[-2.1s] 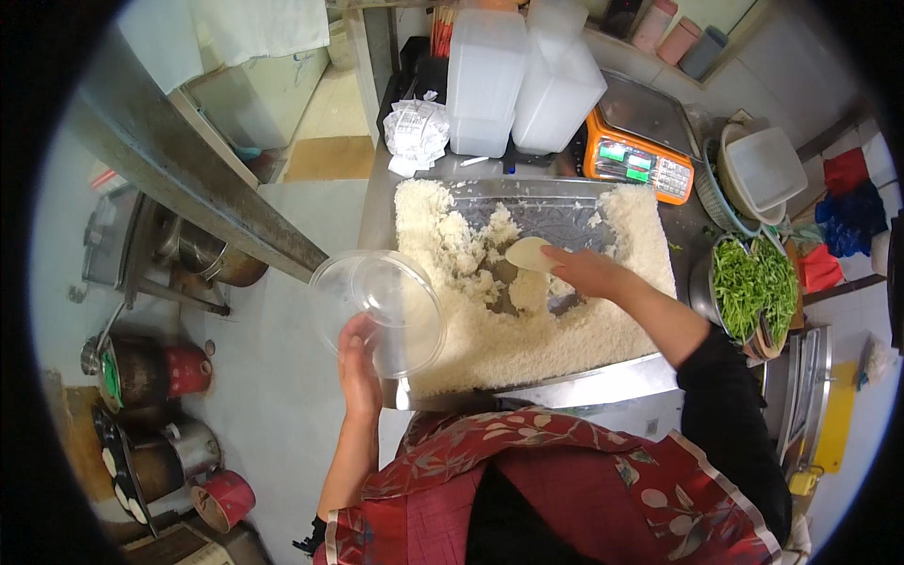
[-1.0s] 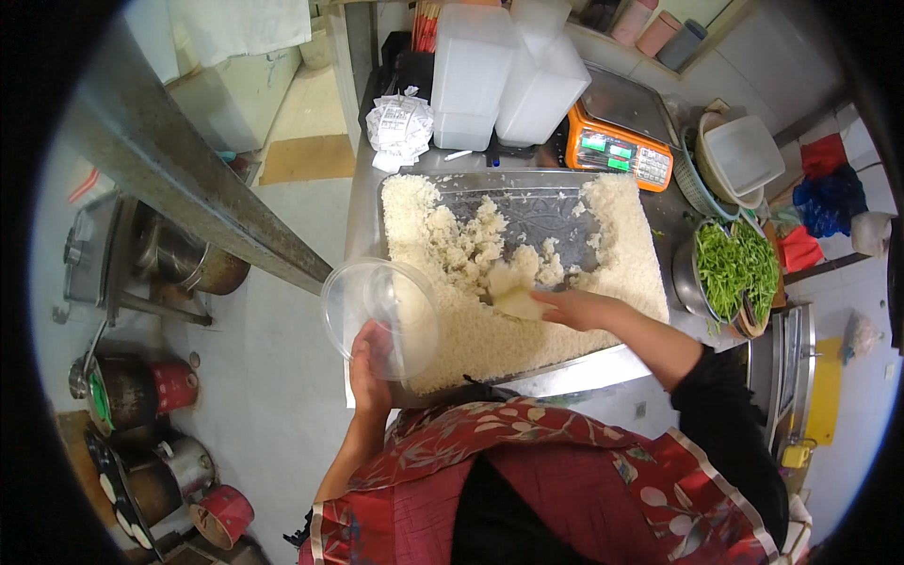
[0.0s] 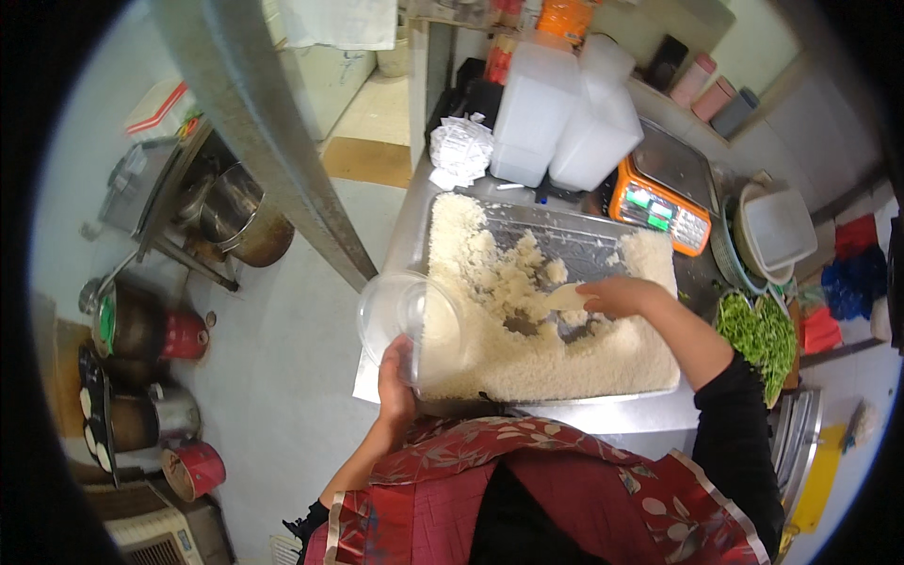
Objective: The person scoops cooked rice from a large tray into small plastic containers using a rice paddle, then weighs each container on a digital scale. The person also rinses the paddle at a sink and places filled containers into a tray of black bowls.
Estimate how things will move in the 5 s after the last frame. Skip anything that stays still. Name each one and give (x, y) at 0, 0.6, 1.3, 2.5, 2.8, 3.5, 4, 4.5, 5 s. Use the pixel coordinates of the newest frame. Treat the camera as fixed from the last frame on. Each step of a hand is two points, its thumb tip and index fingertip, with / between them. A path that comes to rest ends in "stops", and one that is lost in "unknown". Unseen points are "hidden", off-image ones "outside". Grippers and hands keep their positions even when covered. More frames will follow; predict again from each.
clear round plastic bowl: (411, 325) (403, 333) (400, 315) (410, 303) (396, 310) (397, 307) (391, 304) (381, 307) (379, 310)
cream plastic rice paddle: (571, 297) (456, 213) (546, 276) (527, 289) (544, 288) (534, 284) (527, 317) (531, 270) (570, 269)
left hand: (391, 351)/(408, 336) (392, 362)/(407, 344) (397, 346)/(412, 332) (389, 326)/(406, 314) (379, 336)/(394, 321) (381, 335)/(396, 319) (377, 331)/(390, 316) (368, 336)/(381, 319) (367, 340)/(378, 322)
right hand: (585, 303)/(577, 286) (475, 216)/(463, 207) (562, 300)/(556, 272) (537, 306)/(538, 286) (556, 307)/(549, 286) (544, 298)/(541, 278) (544, 329)/(535, 305) (549, 288)/(545, 269) (583, 291)/(578, 268)

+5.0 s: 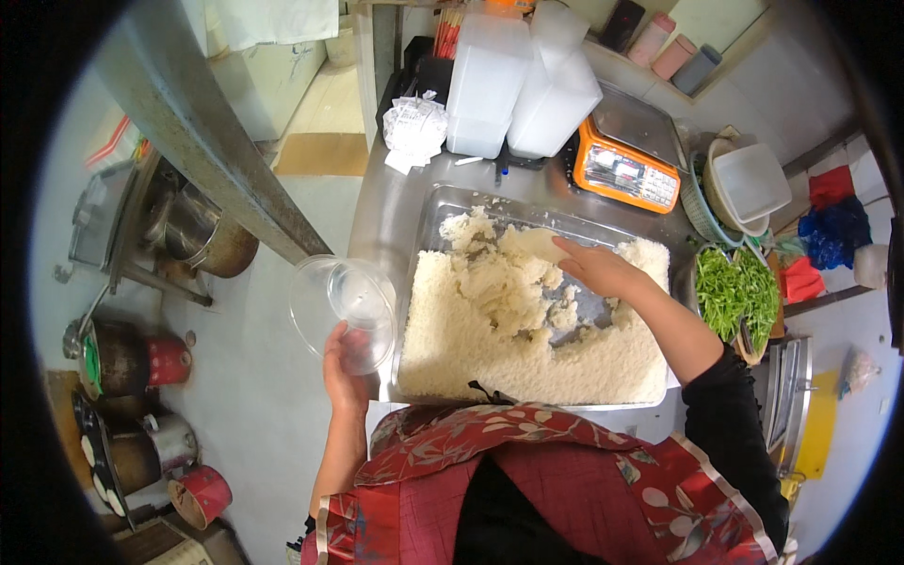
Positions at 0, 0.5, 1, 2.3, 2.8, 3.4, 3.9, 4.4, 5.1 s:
clear round plastic bowl: (345, 312) (350, 310) (355, 310) (357, 311) (355, 302) (355, 296) (360, 303) (384, 305) (438, 296)
cream plastic rice paddle: (545, 247) (536, 295) (507, 293) (487, 242) (530, 300) (574, 305) (592, 318) (528, 308) (557, 259)
left hand: (336, 346)/(346, 325) (338, 343)/(349, 323) (343, 343)/(354, 324) (343, 344)/(356, 325) (342, 337)/(353, 316) (347, 337)/(346, 314) (346, 341)/(340, 317) (355, 333)/(331, 309) (398, 310)/(397, 293)
right hand: (561, 270)/(554, 246) (554, 314)/(547, 286) (525, 313)/(518, 286) (499, 258)/(496, 238) (546, 319)/(543, 296) (599, 326)/(584, 297) (613, 333)/(600, 326) (534, 306)/(534, 317) (571, 275)/(568, 282)

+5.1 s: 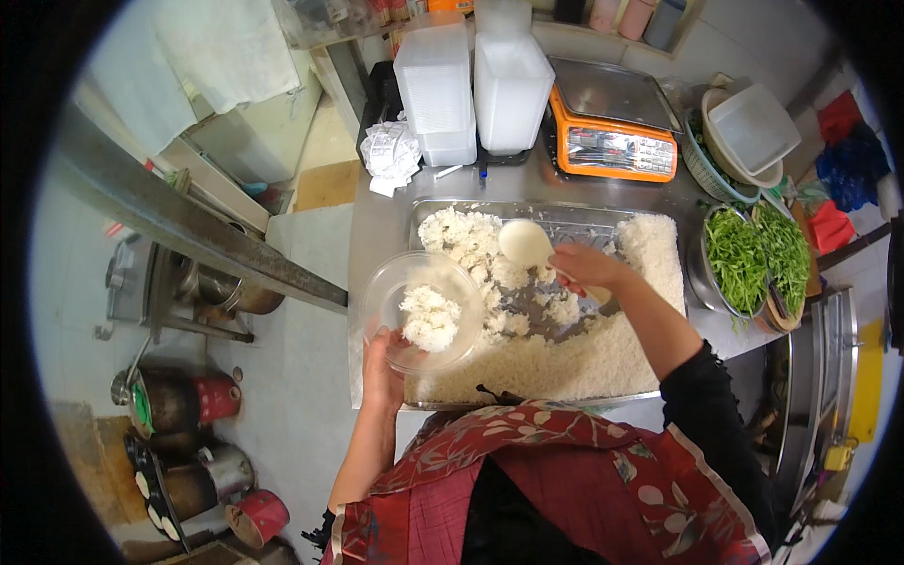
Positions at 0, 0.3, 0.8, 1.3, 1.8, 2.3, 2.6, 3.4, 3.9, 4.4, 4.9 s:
clear round plastic bowl: (424, 311) (398, 319) (399, 318) (453, 287) (397, 323) (427, 298) (460, 286) (398, 332) (464, 288) (524, 263) (544, 268)
cream plastic rice paddle: (538, 253) (549, 266) (514, 260) (485, 252) (502, 294) (508, 258) (513, 231) (485, 253) (513, 249) (583, 276) (570, 272)
left hand: (385, 330)/(388, 314) (362, 339)/(365, 326) (371, 341)/(360, 331) (425, 305)/(400, 296) (368, 348)/(360, 333) (402, 316)/(381, 310) (433, 306)/(422, 291) (367, 356)/(369, 331) (441, 304)/(439, 282) (492, 282)/(481, 254) (516, 286)/(501, 259)
right hand: (554, 266)/(554, 274) (571, 275)/(575, 285) (517, 260)/(527, 271) (529, 284)/(530, 267) (498, 284)/(504, 297) (527, 276)/(527, 278) (561, 271)/(544, 246) (507, 268)/(508, 278) (565, 291)/(554, 270) (616, 315)/(608, 314) (599, 303)/(581, 308)

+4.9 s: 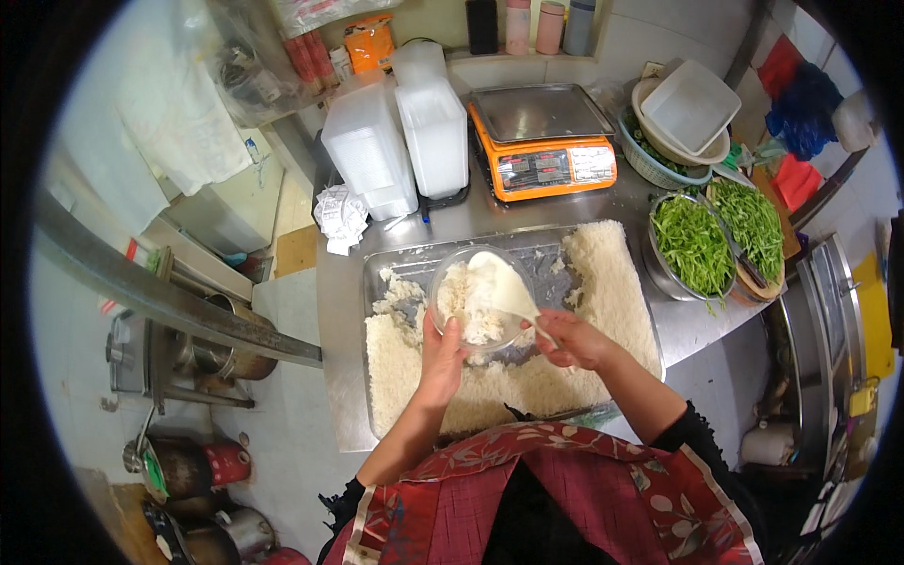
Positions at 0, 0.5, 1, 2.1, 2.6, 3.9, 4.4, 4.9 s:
clear round plastic bowl: (479, 298) (467, 292) (464, 273) (536, 111) stops
cream plastic rice paddle: (508, 297) (516, 280) (593, 294) (598, 333) (591, 313) (576, 168) (595, 123) (631, 245)
left hand: (457, 319)/(445, 296) (444, 314)/(424, 293) (429, 292)/(438, 280) (487, 138)/(490, 142) (474, 143)/(487, 151) (460, 313)/(459, 301) (461, 323)/(456, 306) (493, 277)/(483, 257)
right hand: (543, 321)/(525, 329) (572, 298)/(556, 276) (630, 308)/(622, 295) (630, 359)/(625, 343) (623, 344)/(617, 338) (599, 185)/(591, 197) (615, 168)/(610, 168) (646, 287)/(640, 289)

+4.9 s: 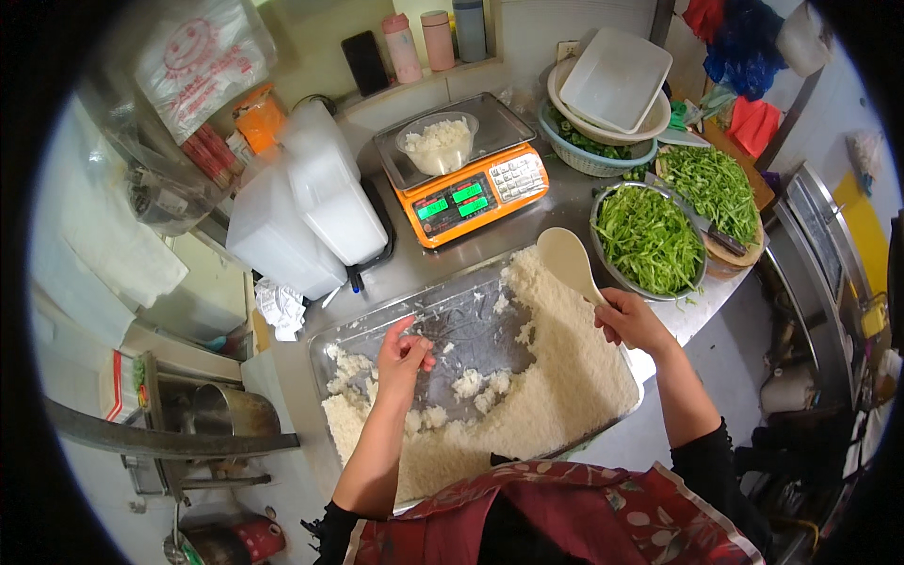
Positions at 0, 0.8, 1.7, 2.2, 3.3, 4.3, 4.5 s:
clear round plastic bowl: (438, 143) (438, 143) (438, 143) (438, 143) (438, 143) (426, 195) (368, 374)
cream plastic rice paddle: (572, 268) (451, 370) (367, 357) (427, 267) (634, 233) (609, 281) (505, 356)
left hand: (427, 342)/(414, 322) (375, 391)/(368, 378) (345, 358)/(343, 348) (348, 351)/(349, 341) (398, 190)/(408, 199) (412, 235)/(437, 218) (359, 410)/(379, 374)
right hand: (598, 312)/(592, 314) (481, 372)/(491, 378) (387, 365)/(387, 373) (469, 283)/(457, 294) (653, 282)/(644, 279) (633, 343)/(622, 323) (551, 417)/(535, 391)

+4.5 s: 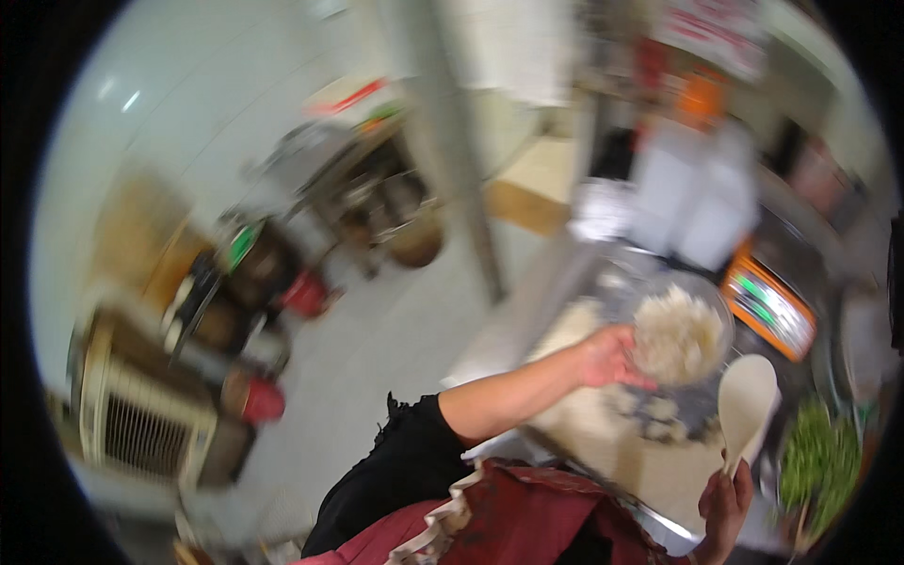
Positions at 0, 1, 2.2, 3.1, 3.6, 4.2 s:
clear round plastic bowl: (677, 331) (190, 304) (188, 235) (499, 321) (547, 335) (544, 360)
cream plastic rice paddle: (744, 412) (286, 295) (287, 283) (543, 512) (603, 476) (676, 382)
left hand: (634, 342)/(660, 336) (198, 323)/(202, 313) (185, 244)/(183, 245) (473, 321)/(497, 328) (516, 346)/(533, 346) (516, 372)/(532, 363)
right hand: (726, 474)/(726, 452) (295, 312)/(295, 311) (275, 306)/(280, 303) (513, 536)/(545, 529) (592, 507)/(614, 484) (678, 405)/(688, 385)

